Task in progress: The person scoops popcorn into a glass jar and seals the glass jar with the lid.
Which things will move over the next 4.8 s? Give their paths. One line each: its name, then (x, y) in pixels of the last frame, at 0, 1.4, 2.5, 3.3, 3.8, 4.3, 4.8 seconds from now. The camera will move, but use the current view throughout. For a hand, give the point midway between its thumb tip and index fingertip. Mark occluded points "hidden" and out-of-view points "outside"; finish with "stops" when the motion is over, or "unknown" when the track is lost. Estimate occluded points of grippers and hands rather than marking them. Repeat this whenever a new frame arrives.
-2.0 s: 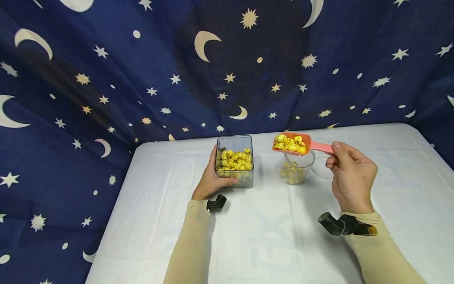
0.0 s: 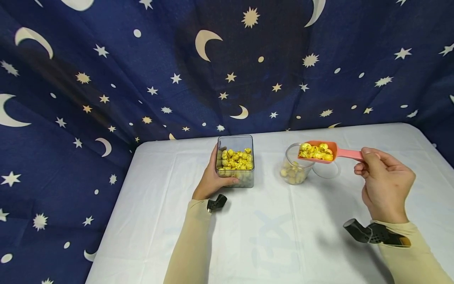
pink plastic scoop: (332, 152) (336, 149) (327, 141) (305, 140) (286, 142) (267, 144) (257, 144)
right hand: (371, 148) (377, 141) (365, 142) (336, 145) (319, 144) (297, 139) (280, 136)

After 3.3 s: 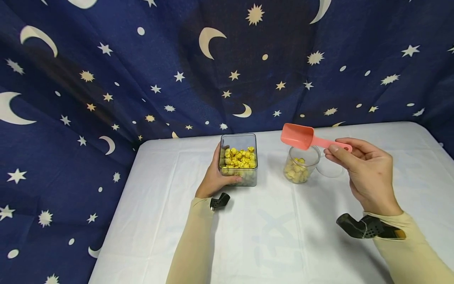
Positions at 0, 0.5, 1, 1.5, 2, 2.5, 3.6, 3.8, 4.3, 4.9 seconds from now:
pink plastic scoop: (309, 139) (290, 141) (271, 143) (261, 143) (251, 145) hidden (248, 151) (248, 151) (249, 152) (245, 153)
right hand: (342, 144) (323, 143) (302, 137) (284, 135) (264, 137) (252, 138) (259, 144) (259, 144) (262, 144) (256, 147)

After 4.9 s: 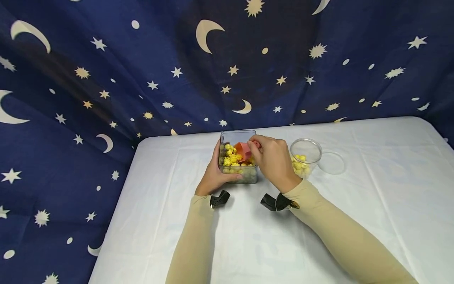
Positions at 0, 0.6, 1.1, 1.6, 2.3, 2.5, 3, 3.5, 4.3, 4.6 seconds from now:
right hand: (256, 145) (253, 151) (254, 150) (257, 146) (248, 149) (251, 148) (258, 145) (256, 146) (254, 148) (257, 145)

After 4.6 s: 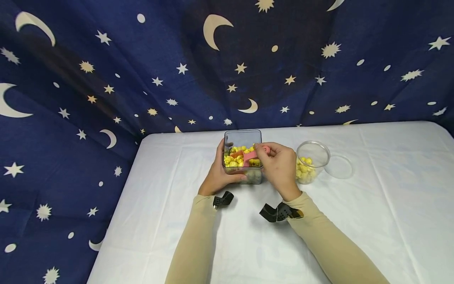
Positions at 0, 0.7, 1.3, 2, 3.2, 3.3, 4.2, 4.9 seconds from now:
right hand: (263, 146) (273, 140) (268, 142) (269, 139) (275, 138) stops

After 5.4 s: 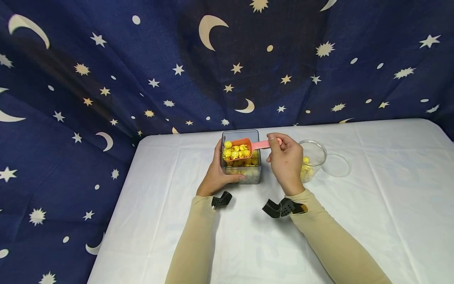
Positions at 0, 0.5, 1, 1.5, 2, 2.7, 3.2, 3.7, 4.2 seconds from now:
pink plastic scoop: (249, 148) (251, 145) (256, 144) (264, 144) (278, 144) (301, 142) (318, 143) (331, 146) (339, 149)
right hand: (277, 134) (279, 132) (285, 130) (296, 131) (312, 132) (338, 130) (359, 133) (374, 137) (382, 140)

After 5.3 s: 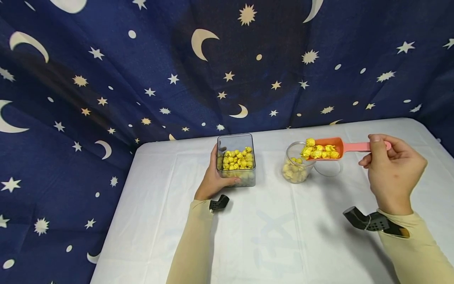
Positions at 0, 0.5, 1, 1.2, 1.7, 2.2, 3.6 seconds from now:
pink plastic scoop: (339, 148) (342, 145) (331, 139) (322, 138) (299, 141) (280, 142) (243, 147)
right hand: (381, 135) (384, 130) (368, 133) (355, 136) (330, 136) (309, 134) (249, 133)

